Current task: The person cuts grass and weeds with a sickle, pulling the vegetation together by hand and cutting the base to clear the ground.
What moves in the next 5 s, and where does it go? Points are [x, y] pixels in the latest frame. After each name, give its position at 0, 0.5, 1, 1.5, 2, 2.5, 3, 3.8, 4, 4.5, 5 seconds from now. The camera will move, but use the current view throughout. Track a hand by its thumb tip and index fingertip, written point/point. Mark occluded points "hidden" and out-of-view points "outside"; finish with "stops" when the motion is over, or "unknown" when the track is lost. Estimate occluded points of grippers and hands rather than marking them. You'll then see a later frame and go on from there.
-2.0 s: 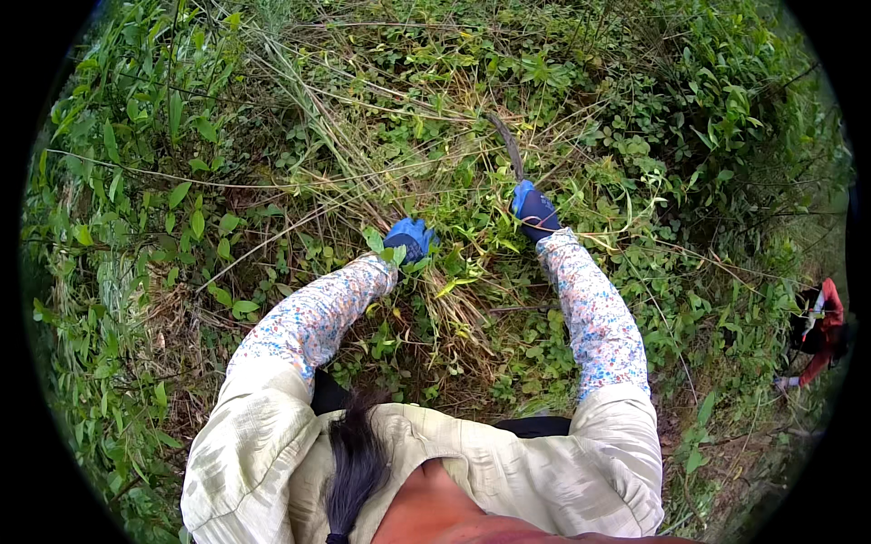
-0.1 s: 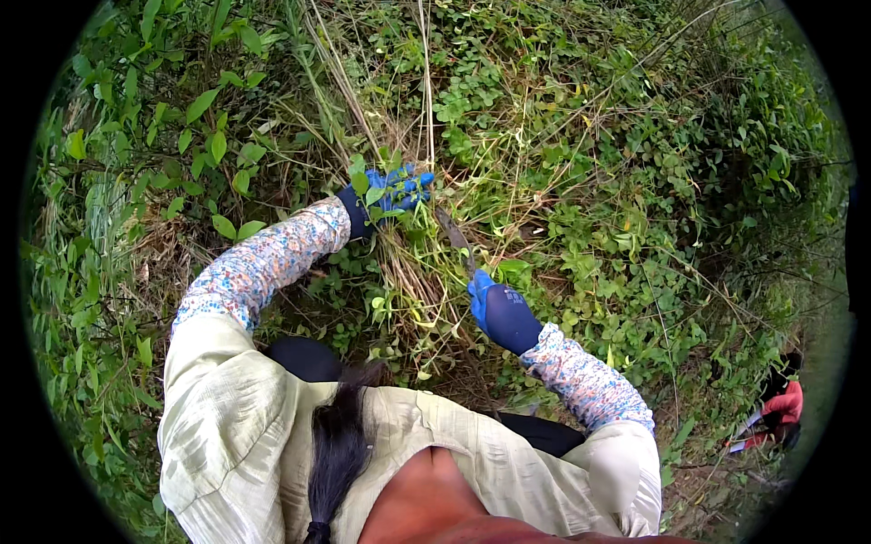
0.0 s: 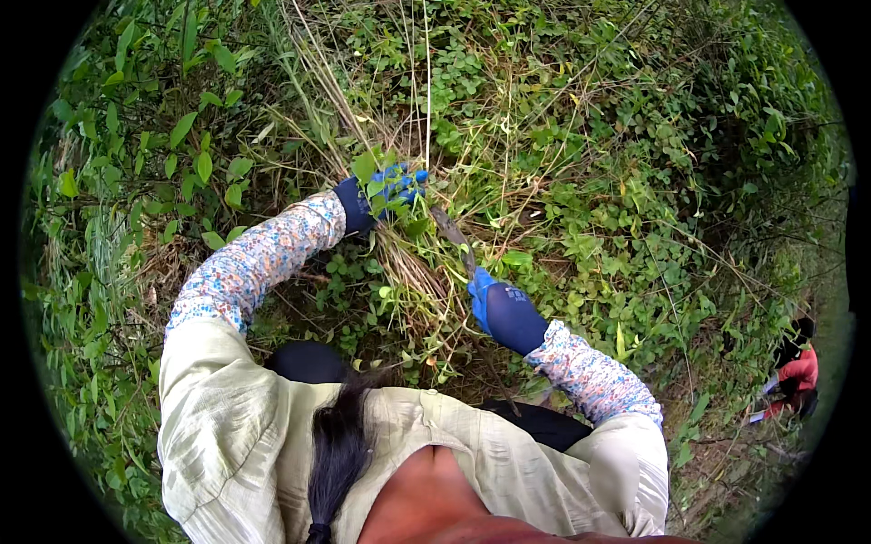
curved steel sickle: [456, 238] [473, 355] [447, 320] [494, 261] [488, 426] [586, 435] [415, 412] [443, 439] [486, 469] outside outside
bundle of long grass stalks and weeds: [384, 197] [385, 274] [370, 279] [380, 272] [384, 337] [393, 349] [377, 364] [433, 371] [471, 390] outside outside
left hand: [390, 205]/[418, 188] [377, 300]/[387, 284] [373, 293]/[384, 282] [366, 297]/[386, 273] [371, 360]/[377, 350] [394, 373]/[412, 362] [323, 372]/[318, 368] [419, 345]/[437, 339] [478, 336]/[491, 319] outside [532, 468]/[535, 450]
right hand: [475, 301]/[475, 279] [483, 405]/[490, 382] [459, 384]/[472, 363] [503, 315]/[509, 301] [475, 478]/[487, 467] [527, 453]/[533, 439] [403, 447]/[402, 439] [403, 473]/[412, 453] [462, 493]/[443, 489] outside outside

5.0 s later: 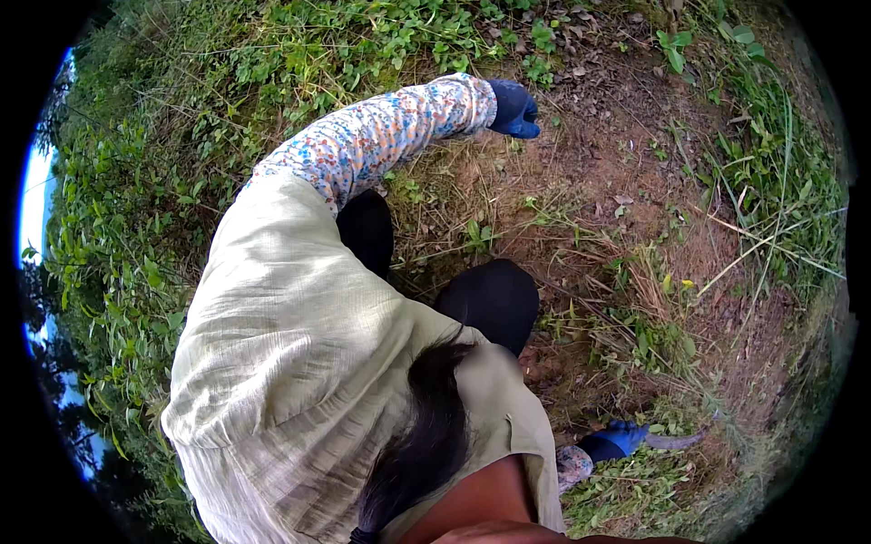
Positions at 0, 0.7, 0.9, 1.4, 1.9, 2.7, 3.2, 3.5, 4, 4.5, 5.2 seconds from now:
curved steel sickle: [670, 442] [521, 109] [467, 133] [406, 105] [373, 117] [382, 119] [394, 138] [380, 142] [356, 136] [331, 167] [341, 155]
left hand: [534, 136]/[522, 125] [403, 127]/[410, 110] [384, 125]/[389, 123] [242, 158]/[237, 136] [330, 129]/[339, 112] [325, 167]/[338, 141] [317, 180]/[320, 178] [251, 245]/[257, 240] [300, 167]/[304, 157] [265, 217]/[270, 212] [248, 216]/[252, 208]
right hand: [649, 429]/[652, 422] [505, 189]/[504, 190] [454, 196]/[451, 201] [406, 166]/[406, 173] [382, 153]/[392, 159] [386, 172]/[391, 175] [390, 191]/[395, 198] [382, 190]/[385, 198] [360, 176]/[365, 186] [348, 178]/[357, 186] [337, 178]/[349, 183]

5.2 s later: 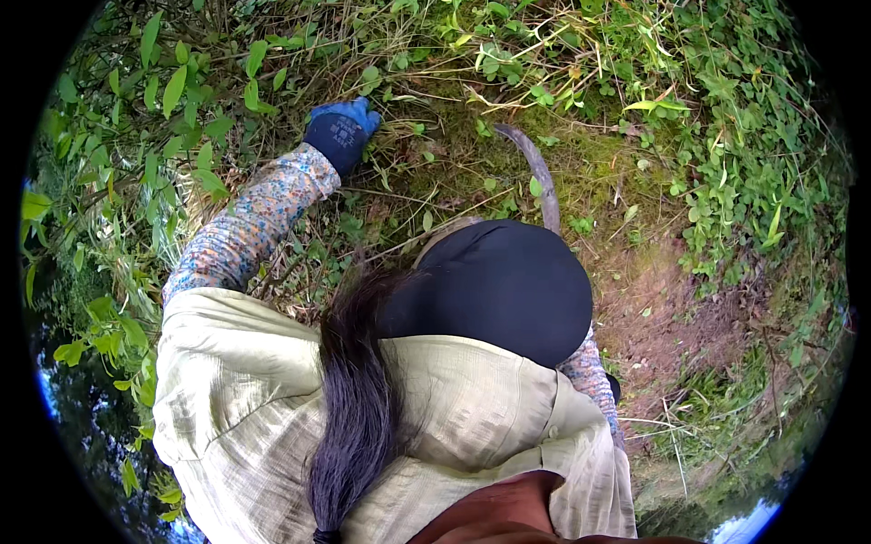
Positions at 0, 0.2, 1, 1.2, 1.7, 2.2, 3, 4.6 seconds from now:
curved steel sickle: [542, 174] [500, 138] [545, 96] [529, 190] [531, 100] [489, 139] [448, 1] [387, 7]
left hand: [358, 132]/[367, 118] [428, 116]/[445, 99] [473, 56]/[486, 39] [441, 164]/[452, 152] [417, 98]/[424, 79] [400, 108]/[406, 89] [396, 27]/outside [327, 41]/[322, 20]
right hand: [523, 205]/[523, 209] [507, 192]/[508, 198] [544, 151]/[545, 157] [541, 260]/[538, 264] [542, 171]/[545, 176] [512, 205]/[518, 210] [462, 41]/[474, 43] [425, 38]/[438, 42]

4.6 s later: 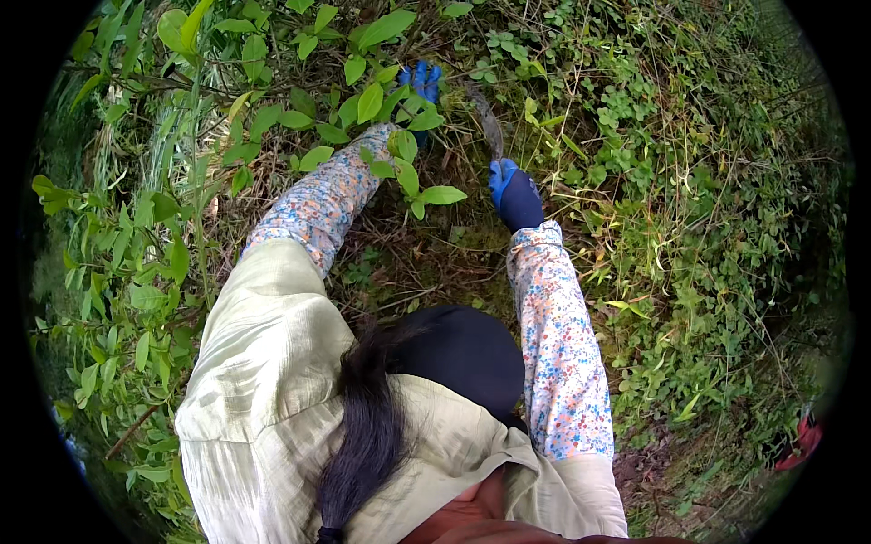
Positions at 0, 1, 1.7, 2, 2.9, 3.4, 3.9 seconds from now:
curved steel sickle: [489, 122] [440, 232] [420, 209] [470, 295] [603, 291] [594, 237] [612, 215]
clump of short weeds and dry grass: hidden hidden hidden hidden [567, 298] [505, 275] [516, 314]
left hand: [422, 111]/[430, 91] [344, 215]/[335, 189] [312, 221]/[290, 203] [323, 232]/[302, 210] [555, 259]/[550, 244] [428, 176]/[394, 150] [498, 347]/[509, 335]
right hand: [500, 167]/[504, 173] [461, 274]/[468, 269] [445, 258]/[451, 249] [486, 335]/[486, 329] [561, 356]/[555, 350] [554, 321]/[546, 308] [572, 305]/[565, 291]

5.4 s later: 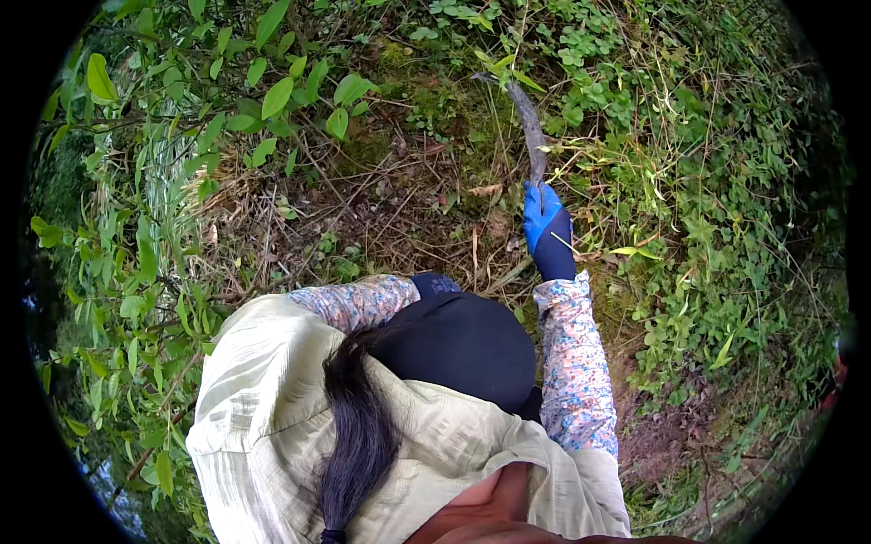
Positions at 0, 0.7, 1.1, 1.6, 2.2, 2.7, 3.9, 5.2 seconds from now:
curved steel sickle: [531, 126] [510, 240] [559, 166] [544, 252] [572, 228] [549, 349] [578, 259] [540, 397]
clump of short weeds and dry grass: [476, 272] [468, 184] [501, 226] [508, 202] [538, 219] [511, 303] [538, 282] [546, 363]
left hand: [445, 296]/[455, 274] [434, 174]/[443, 149] [464, 238]/[487, 203] [481, 196]/[491, 170] [517, 212]/[528, 166] [480, 309]/[488, 294] [535, 248]/[527, 187] [501, 333]/[535, 315]
right hand: [533, 193]/[531, 190] [512, 302]/[506, 294] [557, 232]/[566, 224] [533, 304]/[541, 289] [565, 265]/[577, 252] [542, 393]/[546, 384] [572, 292]/[581, 279] [515, 434]/[516, 424]

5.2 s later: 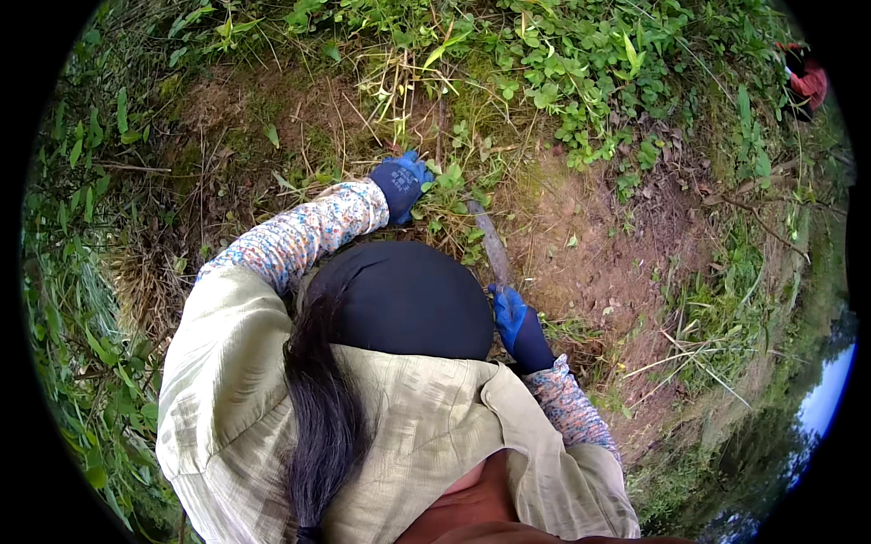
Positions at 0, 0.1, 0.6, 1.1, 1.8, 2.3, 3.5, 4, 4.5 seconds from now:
curved steel sickle: [493, 245] [501, 253] [541, 158] [523, 226] [486, 282] [446, 155] [503, 278] [503, 210] [399, 182]
clump of short weeds and dry grass: [444, 197] [448, 232] [509, 114] [441, 223] [430, 224] [393, 138] [453, 256] [441, 238] [362, 197]
left hand: [405, 217]/[426, 177] [421, 238]/[420, 225] [472, 120]/[493, 70] [411, 235]/[415, 212] [416, 242]/[411, 215] [375, 132]/[351, 92] [422, 272]/[410, 219] [409, 251]/[392, 208] [341, 188]/[321, 165]
right hand: [499, 300]/[495, 290] [519, 303]/[515, 293] [527, 199]/[528, 205] [533, 295]/[524, 295] [491, 334]/[485, 334] [451, 193]/[455, 198] [518, 319]/[519, 317] [526, 276]/[524, 276] [426, 231]/[435, 228]

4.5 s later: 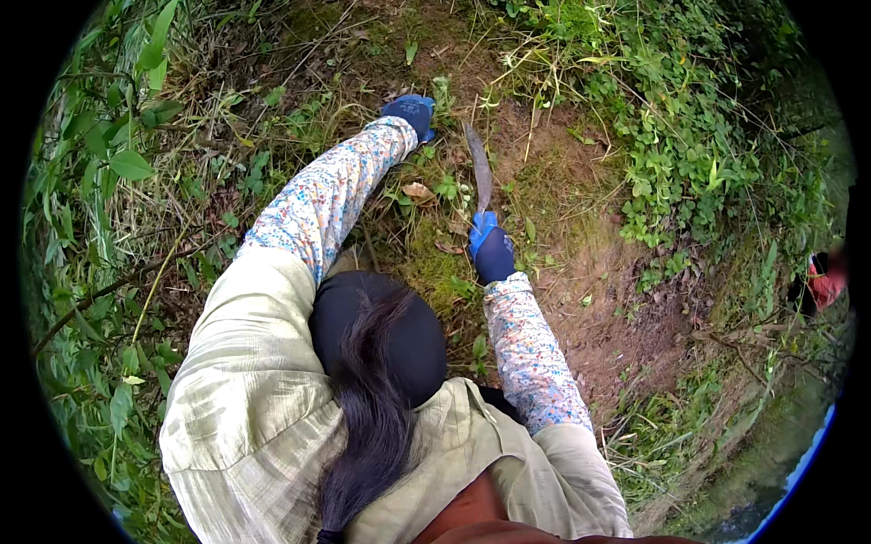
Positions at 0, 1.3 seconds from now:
curved steel sickle: [480, 166] [525, 222]
clump of short weeds and dry grass: [442, 156] [461, 271]
left hand: [429, 137]/[425, 108] [438, 223]/[462, 184]
right hand: [477, 220]/[482, 223] [516, 288]/[511, 294]

